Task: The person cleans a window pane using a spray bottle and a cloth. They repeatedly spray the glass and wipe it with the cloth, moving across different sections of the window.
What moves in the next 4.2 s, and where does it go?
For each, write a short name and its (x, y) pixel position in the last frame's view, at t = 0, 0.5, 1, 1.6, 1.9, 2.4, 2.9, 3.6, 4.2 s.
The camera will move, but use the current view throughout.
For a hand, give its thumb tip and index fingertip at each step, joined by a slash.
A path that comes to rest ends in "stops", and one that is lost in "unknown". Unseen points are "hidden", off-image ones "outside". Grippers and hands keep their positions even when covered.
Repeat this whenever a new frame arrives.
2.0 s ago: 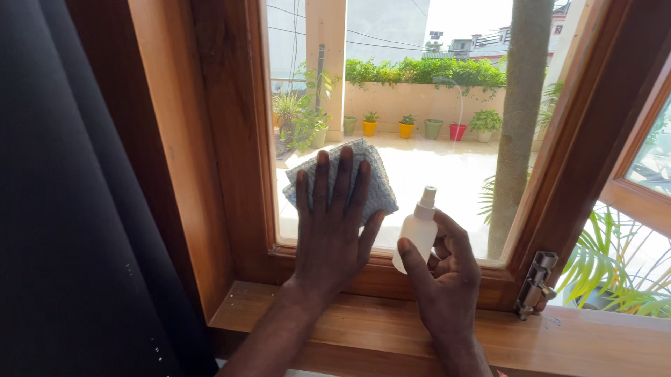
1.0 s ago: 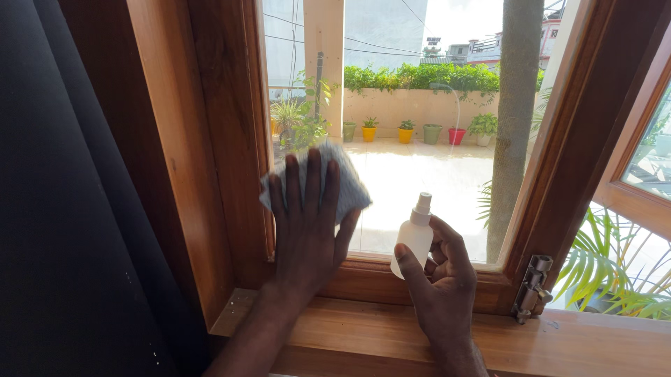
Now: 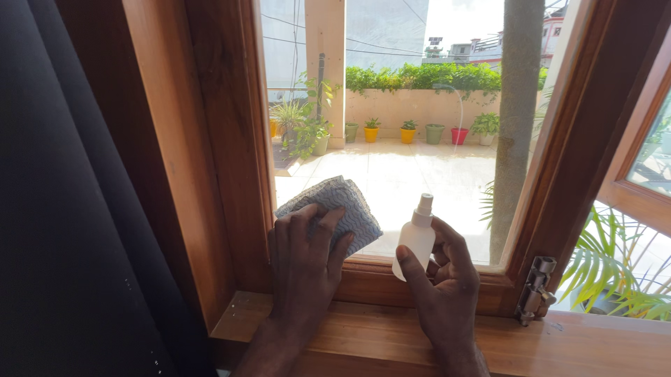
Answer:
folded blue-grey cloth: (329, 218) (369, 219) (383, 201) (390, 198) (391, 204) (395, 202) (396, 202) (433, 207) (429, 210)
small white spray bottle: (415, 242) (424, 239) (432, 238) (436, 237) (427, 237) (390, 242) (370, 240) (372, 237) (379, 239)
left hand: (351, 239)/(341, 210) (383, 249)/(395, 219) (403, 238)/(403, 195) (412, 236)/(410, 189) (393, 241)/(399, 214) (396, 250)/(387, 218) (389, 248)/(367, 218) (396, 251)/(368, 215) (397, 255)/(376, 219)
right hand: (404, 252)/(428, 221) (412, 249)/(437, 218) (420, 247)/(449, 218) (424, 246)/(449, 217) (412, 249)/(440, 216) (391, 275)/(406, 226) (391, 247)/(389, 212) (424, 220)/(436, 195) (415, 217)/(428, 202)

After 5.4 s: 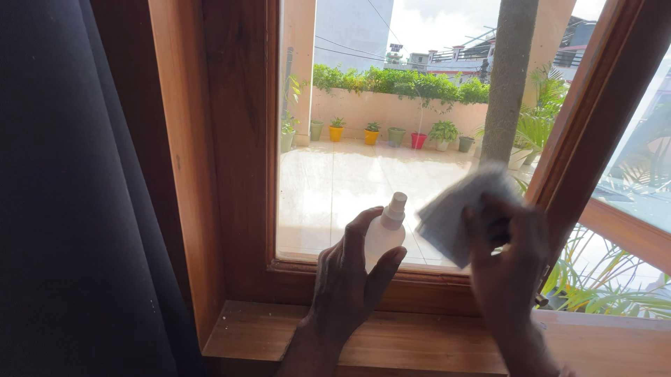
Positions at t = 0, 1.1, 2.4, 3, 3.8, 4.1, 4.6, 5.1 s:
folded blue-grey cloth: (470, 215) (447, 212) (457, 224) (448, 219) (475, 195) (454, 208) (493, 200) (506, 196)
left hand: (401, 249)/(381, 211) (408, 250)/(372, 201) (406, 251)/(375, 195) (406, 254)/(376, 199) (405, 252)/(375, 197) (403, 252)/(375, 201) (405, 257)/(380, 205) (407, 257)/(383, 207)
right hand: (468, 209)/(486, 199) (427, 218)/(444, 203) (443, 225)/(457, 210) (425, 225)/(439, 208) (470, 196)/(490, 181) (440, 210)/(456, 195) (497, 202)/(523, 185) (493, 207)/(536, 180)

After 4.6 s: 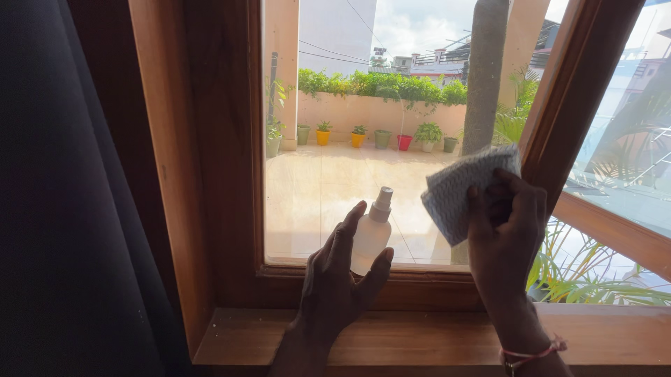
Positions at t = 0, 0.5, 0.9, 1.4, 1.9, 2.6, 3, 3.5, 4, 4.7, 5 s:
folded blue-grey cloth: (471, 193) (482, 188) (478, 209) (479, 210) (486, 202) (486, 194) (487, 186) (488, 192) (486, 202) (473, 244) (481, 210)
left hand: (388, 251)/(361, 202) (390, 252)/(365, 204) (392, 252)/(367, 205) (393, 253)/(370, 206) (397, 259)/(373, 209) stops
right hand: (474, 194)/(498, 177) (471, 199)/(509, 171) (463, 222)/(507, 193) (467, 225)/(508, 194) (475, 216)/(516, 184) (474, 214)/(513, 186) (475, 209)/(520, 180) (474, 209)/(515, 189) (470, 220)/(512, 196) (461, 255)/(498, 234) (468, 226)/(509, 202)

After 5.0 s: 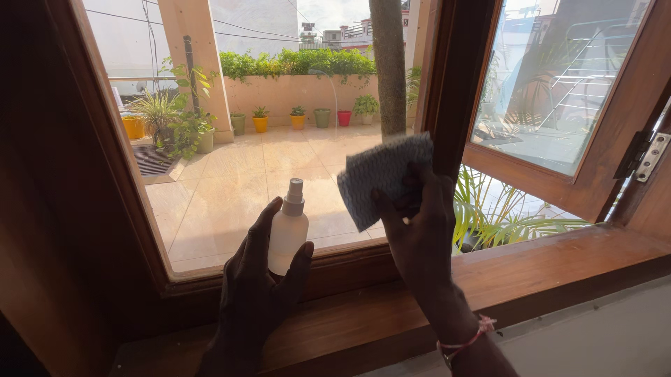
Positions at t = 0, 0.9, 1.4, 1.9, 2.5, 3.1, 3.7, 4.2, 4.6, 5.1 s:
folded blue-grey cloth: (387, 179) (386, 174) (380, 219) (365, 217) (347, 218) (358, 217) (357, 228) (355, 232) (357, 238) (353, 221)
small white spray bottle: (288, 231) (290, 230) (294, 228) (291, 229) (287, 225) (287, 213) (321, 222) (322, 226) (321, 228) (313, 223)
left hand: (309, 246)/(278, 200) (312, 246)/(278, 197) (316, 245)/(282, 196) (312, 244)/(277, 197) (308, 241)/(270, 195) (310, 226)/(279, 178) (336, 246)/(307, 190) (339, 248)/(311, 195) (336, 251)/(308, 195) (329, 244)/(299, 193)
right hand: (377, 198)/(410, 167) (385, 187)/(414, 162) (376, 228)/(404, 195) (361, 228)/(382, 193) (319, 240)/(331, 206) (343, 227)/(358, 199) (346, 239)/(353, 210) (342, 241)/(350, 210) (340, 245)/(348, 214) (339, 238)/(347, 205)

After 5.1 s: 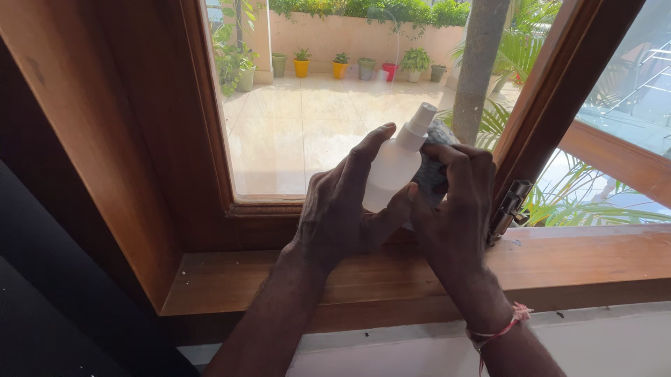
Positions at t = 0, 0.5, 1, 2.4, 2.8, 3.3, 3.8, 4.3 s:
folded blue-grey cloth: (433, 171) (432, 164) (429, 154) (415, 130) (423, 153) (419, 153) (423, 135) (417, 116)
small white spray bottle: (395, 163) (393, 163) (392, 165) (380, 163) (372, 157) stops
left hand: (408, 190)/(386, 126) (407, 189)/(384, 125) (405, 191)/(384, 126) (396, 186)/(372, 124) (389, 176)/(360, 117) stops
right hand: (411, 188)/(431, 151) (407, 183)/(431, 148) (413, 180)/(428, 138) (404, 142)/(424, 113) (399, 160)/(425, 137) (392, 172)/(415, 139) (396, 149)/(423, 122) (396, 139)/(422, 105)

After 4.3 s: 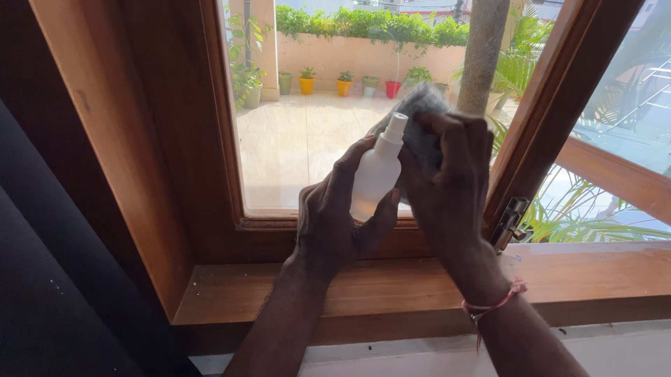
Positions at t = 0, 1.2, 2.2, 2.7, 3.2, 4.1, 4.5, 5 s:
folded blue-grey cloth: (419, 134) (444, 145) (394, 128) (374, 152) (364, 146) (348, 137) (332, 114) (306, 108)
small white spray bottle: (377, 172) (374, 171) (297, 179) (292, 178) (291, 177) (262, 172) (257, 172) (250, 172)
left hand: (394, 190)/(367, 136) (392, 186)/(366, 131) (315, 193)/(286, 143) (312, 193)/(281, 144) (310, 192)/(278, 143) (286, 184)/(244, 138) (281, 186)/(237, 138) (274, 186)/(230, 138)
right hand: (400, 155)/(424, 124) (426, 147)/(454, 123) (379, 133)/(405, 108) (356, 157)/(375, 133) (340, 152)/(357, 126) (331, 141)/(348, 124) (313, 121)/(331, 100) (282, 130)/(287, 95)

